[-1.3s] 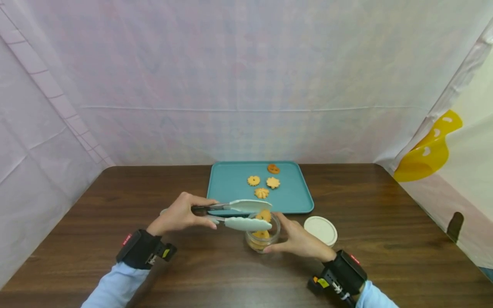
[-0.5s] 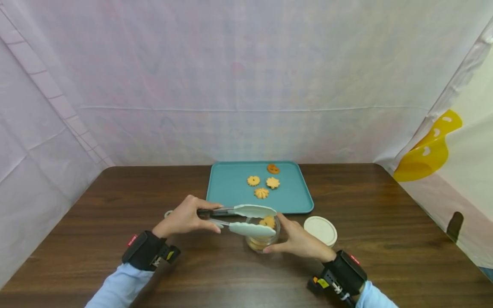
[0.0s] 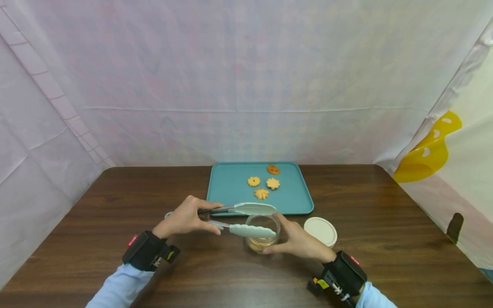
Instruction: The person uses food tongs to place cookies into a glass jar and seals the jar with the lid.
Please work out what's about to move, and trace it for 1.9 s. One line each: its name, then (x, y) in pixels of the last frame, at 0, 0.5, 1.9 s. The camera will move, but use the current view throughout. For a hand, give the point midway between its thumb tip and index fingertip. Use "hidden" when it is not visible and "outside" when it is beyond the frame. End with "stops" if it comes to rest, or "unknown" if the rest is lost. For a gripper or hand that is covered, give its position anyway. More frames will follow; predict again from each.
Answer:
metal tongs with pale mint tips: (231, 218) (230, 210) (232, 198)
left hand: (221, 218) (221, 212) (228, 200)

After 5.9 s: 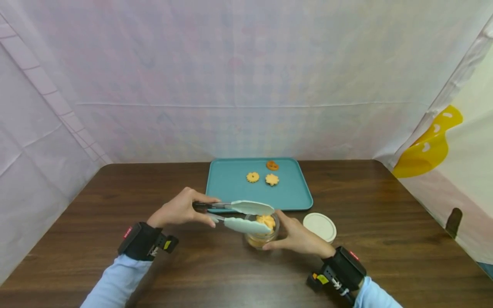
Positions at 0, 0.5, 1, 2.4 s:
metal tongs with pale mint tips: (227, 213) (227, 214) (227, 213) (221, 178)
ridged swirl cookie: (266, 222) (264, 222) hidden (262, 232)
left hand: (217, 213) (217, 213) (217, 213) (217, 181)

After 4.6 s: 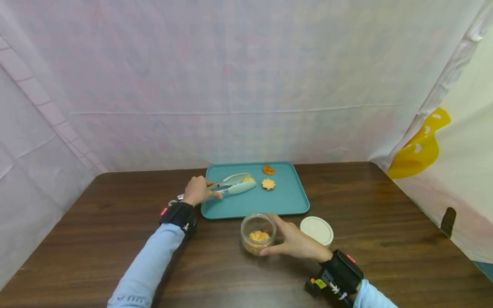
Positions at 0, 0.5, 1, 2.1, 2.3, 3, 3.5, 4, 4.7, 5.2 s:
metal tongs with pale mint tips: hidden (217, 186) (214, 190) (212, 200) (212, 203) (218, 213) (220, 218) (220, 219) (221, 211) (222, 198)
scalloped cookie with centre hole: hidden (247, 179) (247, 182) (250, 195) (250, 199) (257, 216) (258, 223) (253, 228) stops

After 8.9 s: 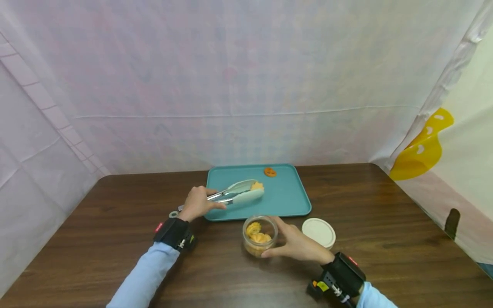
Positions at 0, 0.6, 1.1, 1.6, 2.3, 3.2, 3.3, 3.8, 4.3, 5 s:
metal tongs with pale mint tips: hidden (216, 202) (210, 204) (211, 207) (220, 215) (224, 222) (224, 222) (224, 221) (221, 208) (222, 190)
pale flower-shaped cookie: hidden (251, 193) (247, 195) (249, 201) (259, 214) (265, 230) stops

